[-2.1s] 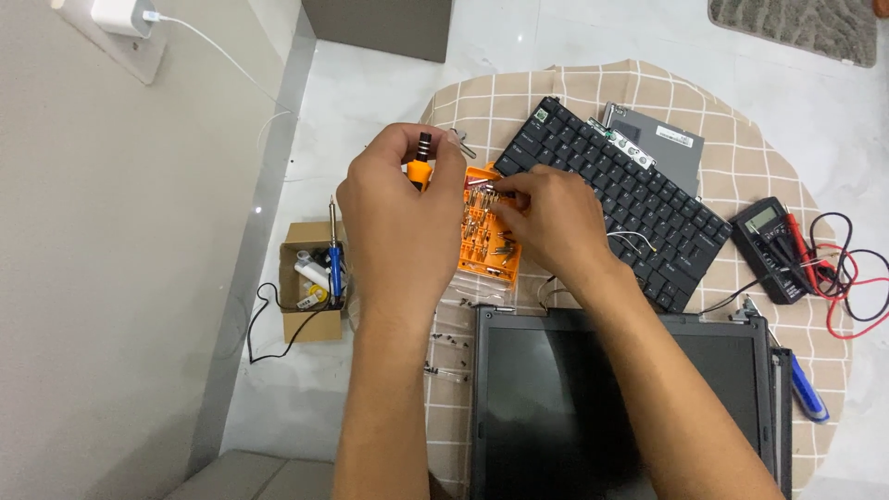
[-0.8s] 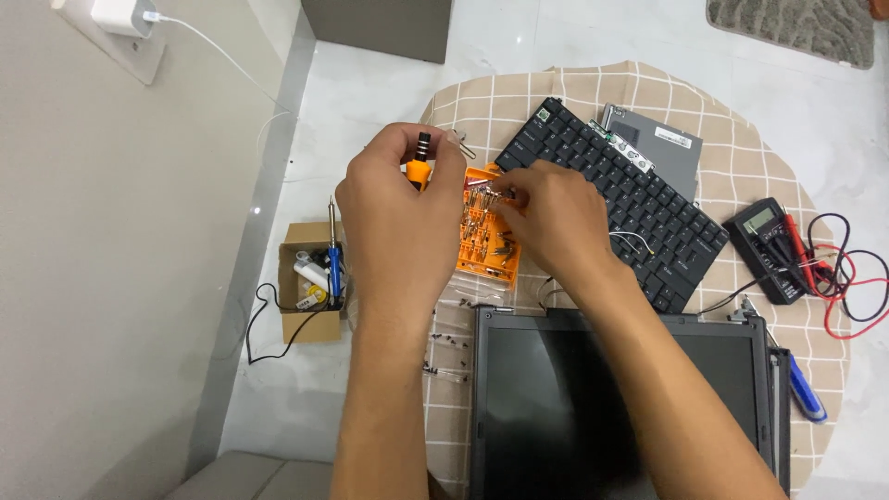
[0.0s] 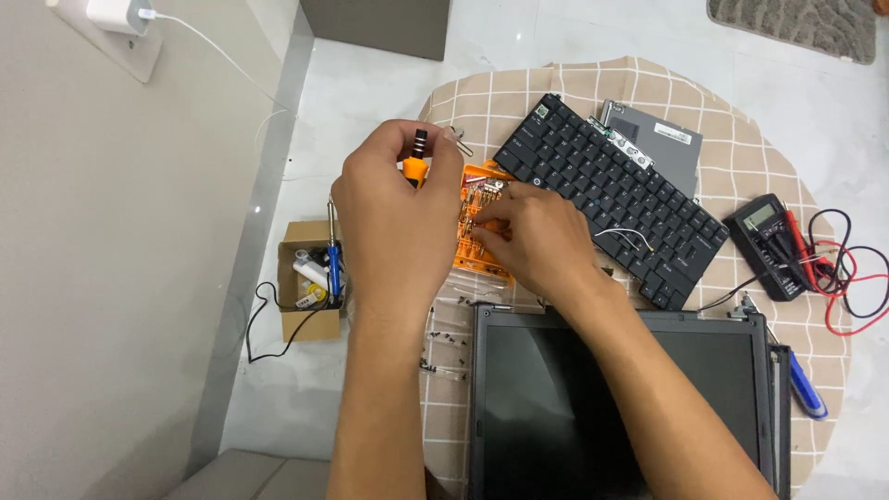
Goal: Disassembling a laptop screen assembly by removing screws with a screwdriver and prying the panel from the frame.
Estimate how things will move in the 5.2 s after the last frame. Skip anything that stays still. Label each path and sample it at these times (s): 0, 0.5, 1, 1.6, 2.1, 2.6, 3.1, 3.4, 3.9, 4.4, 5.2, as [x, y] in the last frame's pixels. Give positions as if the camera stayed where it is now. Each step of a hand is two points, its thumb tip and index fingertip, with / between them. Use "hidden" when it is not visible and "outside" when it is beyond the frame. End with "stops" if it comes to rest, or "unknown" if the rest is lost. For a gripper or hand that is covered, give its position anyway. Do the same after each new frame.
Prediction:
orange and black screwdriver: [414, 167] [440, 200] [469, 203] [436, 178] [435, 176] [431, 174] [425, 172] [441, 178] [652, 330] [755, 379] [754, 352]
small metal screwdriver bit: hidden hidden hidden hidden hidden hidden [500, 234] [535, 250] [745, 348] [836, 396] [840, 357]
left hand: [448, 142]/[445, 139] [466, 195]/[455, 194] [497, 202]/[491, 198] [461, 156]/[465, 156] [464, 155]/[464, 152] [459, 155]/[461, 148] [452, 150]/[457, 149] [484, 147]/[483, 157] [739, 369]/[743, 336] [831, 419]/[837, 397] [806, 374]/[826, 310]
right hand: [488, 237]/[480, 223] [519, 241]/[513, 229] [512, 225]/[512, 191] [526, 242]/[513, 235] [520, 228]/[513, 220] [525, 231]/[521, 232] [511, 250]/[505, 251] [546, 256]/[539, 263] [741, 357]/[723, 353] [814, 402]/[806, 395] [862, 366]/[865, 356]

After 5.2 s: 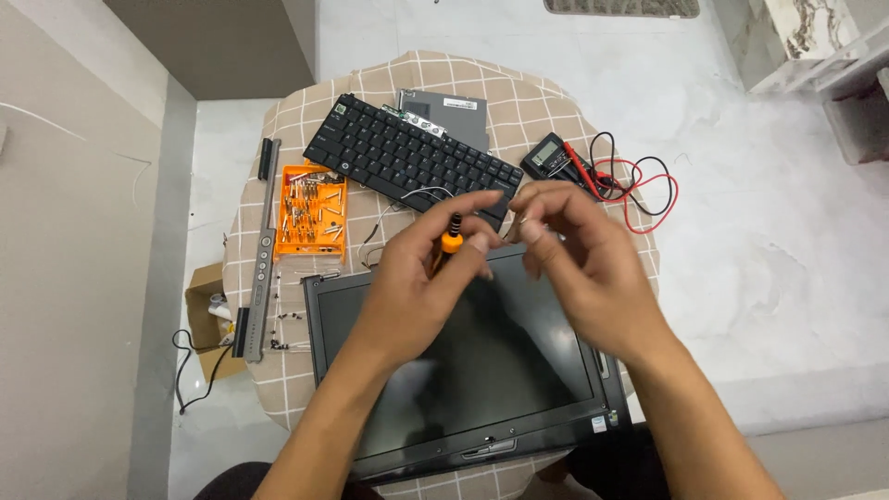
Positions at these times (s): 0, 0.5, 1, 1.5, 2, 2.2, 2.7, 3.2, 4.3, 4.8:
orange and black screwdriver: [450, 243] [468, 255] [469, 249] [466, 251] [463, 252] [463, 254] [460, 252] [458, 254] [457, 254] [509, 272]
small metal screwdriver bit: [511, 232] [518, 224] [510, 232] [504, 231] [502, 226] [501, 228] [504, 231] [503, 233] [500, 227] [540, 261]
left hand: [482, 248]/[495, 201] [490, 263]/[483, 240] [499, 258]/[502, 237] [494, 253]/[501, 233] [494, 251]/[501, 234] [496, 251]/[506, 239] [493, 249]/[502, 241] [490, 246]/[502, 239] [488, 237]/[502, 239] [529, 268]/[535, 264]
right hand: [527, 234]/[524, 226] [547, 208]/[545, 187] [526, 233]/[520, 224] [515, 233]/[510, 227] [520, 227]/[512, 213] [516, 229]/[511, 227] [516, 235]/[507, 233] [516, 237]/[508, 234] [511, 230]/[499, 224] [567, 243]/[557, 234]

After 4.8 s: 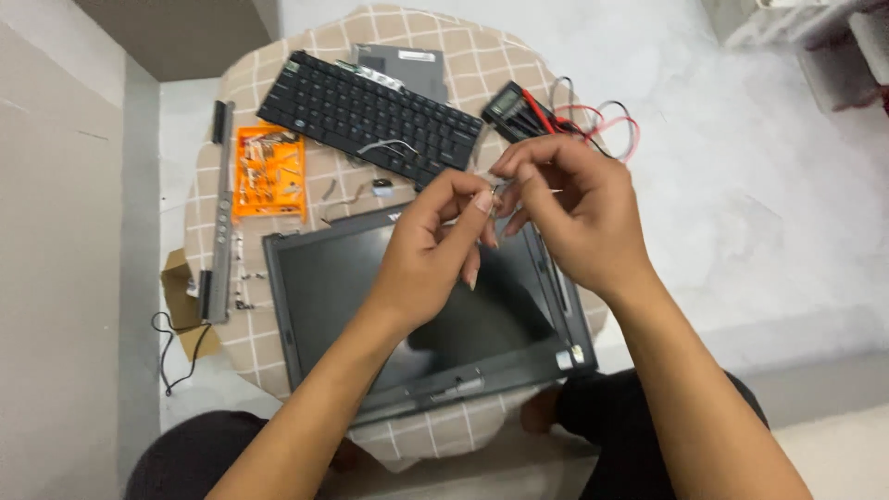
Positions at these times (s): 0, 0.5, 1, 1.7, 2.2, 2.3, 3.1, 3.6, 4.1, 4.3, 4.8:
orange and black screwdriver: [465, 211] [582, 300] [593, 313] [566, 302] [564, 303] [564, 307] [553, 317] [557, 326] [553, 320] [552, 321] [549, 297]
small metal screwdriver bit: [496, 197] [526, 281] hidden hidden hidden hidden hidden hidden hidden hidden hidden
left hand: [484, 205]/[492, 202] [540, 285]/[533, 284] [565, 339]/[572, 319] [545, 328]/[547, 315] [543, 332]/[543, 319] [541, 332]/[542, 321] [511, 318]/[544, 303] [512, 320]/[546, 305] [513, 320]/[545, 308] [515, 319]/[544, 307] [521, 321]/[548, 302]
right hand: [520, 176]/[510, 168] [602, 304]/[597, 288] [590, 313]/[587, 307] [556, 305]/[566, 295] [558, 313]/[561, 297] [559, 316]/[564, 302] [565, 324]/[573, 316] [578, 339]/[575, 335] [562, 326]/[578, 320] [564, 328]/[576, 322] [564, 333]/[571, 326]

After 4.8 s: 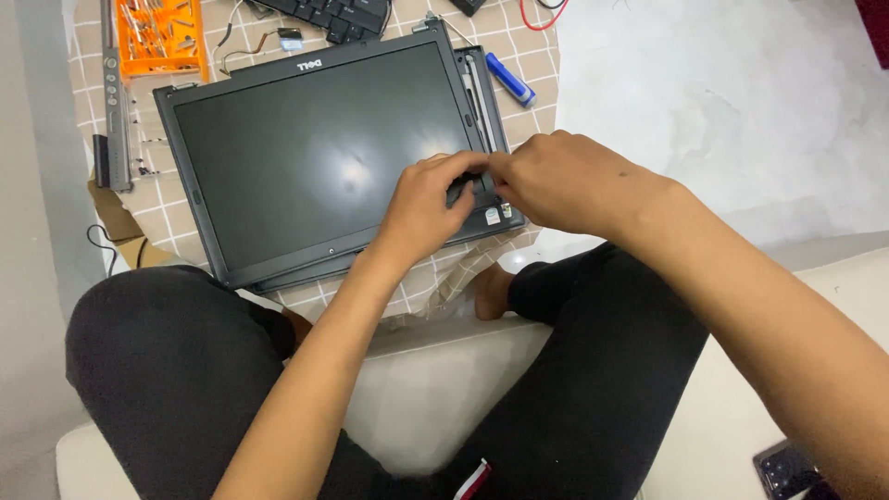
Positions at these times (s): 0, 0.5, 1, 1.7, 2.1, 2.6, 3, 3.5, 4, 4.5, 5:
orange and black screwdriver: [490, 145] [482, 103] [471, 48] [387, 39] [359, 33] [373, 40] [366, 42] [367, 45] [371, 48] [366, 53] [368, 58]
small metal screwdriver bit: hidden hidden [406, 61] [330, 19] outside [153, 33] [159, 37] [173, 46] hidden hidden hidden
left hand: [467, 184]/[494, 161] [464, 187]/[490, 164] [401, 73]/[421, 81] [312, 20]/[315, 14] outside [149, 43]/[136, 34] [154, 46]/[149, 42] [172, 64]/[163, 37] [180, 60]/[171, 40] [172, 55]/[171, 41] [221, 57]/[216, 48]
right hand: [508, 185]/[517, 185] [515, 184]/[510, 189] [467, 64]/[456, 45] [369, 53]/[356, 35] [341, 46]/[322, 21] [360, 56]/[339, 29] [349, 55]/[337, 40] [349, 58]/[340, 44] [353, 62]/[344, 49] [350, 66]/[341, 56] [351, 72]/[343, 59]

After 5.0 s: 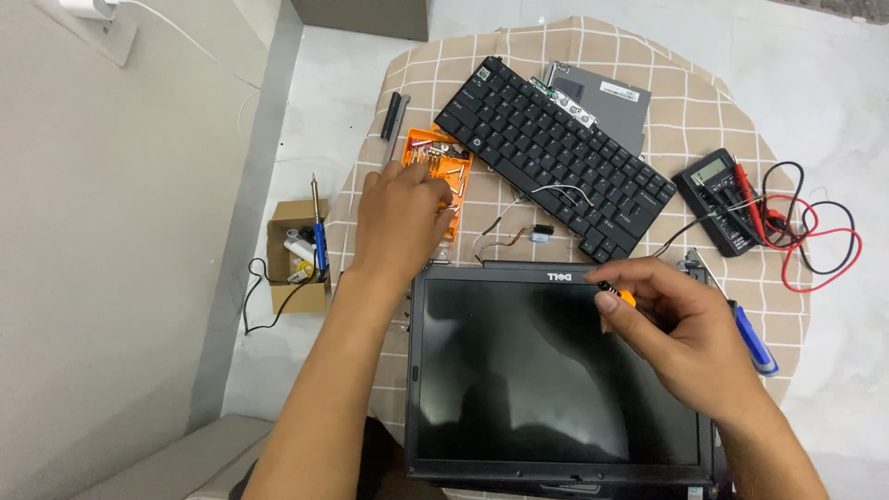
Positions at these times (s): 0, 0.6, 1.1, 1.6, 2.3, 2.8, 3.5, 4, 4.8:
orange and black screwdriver: [625, 299] [629, 299] [629, 299] [637, 297] [621, 300] [618, 302] [602, 299] stops
left hand: [445, 206]/[443, 195] [436, 202]/[439, 204] [478, 206]/[487, 193] [482, 190]/[487, 172] [438, 192]/[435, 184] [396, 174]/[406, 151] [396, 185]/[405, 163] [396, 185]/[411, 186] [408, 208]/[417, 201]
right hand: [601, 305]/[590, 282] [603, 307]/[592, 284] [604, 304]/[593, 280] [613, 304]/[602, 287] [597, 306]/[586, 289] [597, 308]/[584, 294] [583, 309]/[570, 299] stops

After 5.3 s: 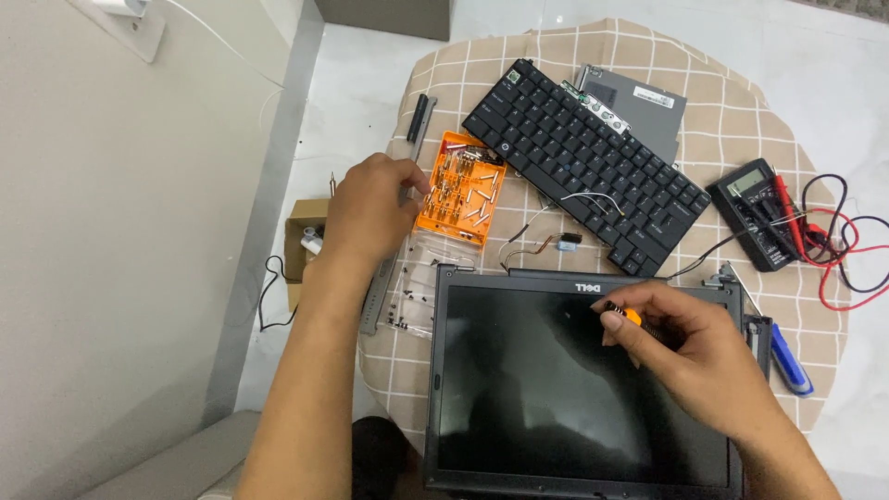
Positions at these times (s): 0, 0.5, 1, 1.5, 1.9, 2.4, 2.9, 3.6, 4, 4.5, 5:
orange and black screwdriver: [632, 318] [631, 315] [635, 318] [637, 319] [637, 320] [638, 322] [636, 325] [654, 334] [583, 285] [505, 231] [438, 184]
left hand: [412, 208]/[424, 198] [411, 206]/[424, 196] [404, 197]/[421, 198] [416, 214]/[417, 213] [415, 208]/[418, 204] [409, 201]/[417, 199] [404, 203]/[412, 201] [402, 200]/[411, 193] [412, 216]/[412, 213] [400, 214]/[397, 204] [404, 221]/[393, 211]
right hand: [612, 325]/[598, 313] [613, 325]/[600, 314] [619, 329]/[603, 314] [617, 327]/[603, 318] [617, 331]/[603, 318] [614, 329]/[602, 323] [611, 332]/[600, 323] [650, 277]/[626, 302] [426, 168]/[427, 201] [384, 152]/[395, 182] [392, 133]/[390, 162]

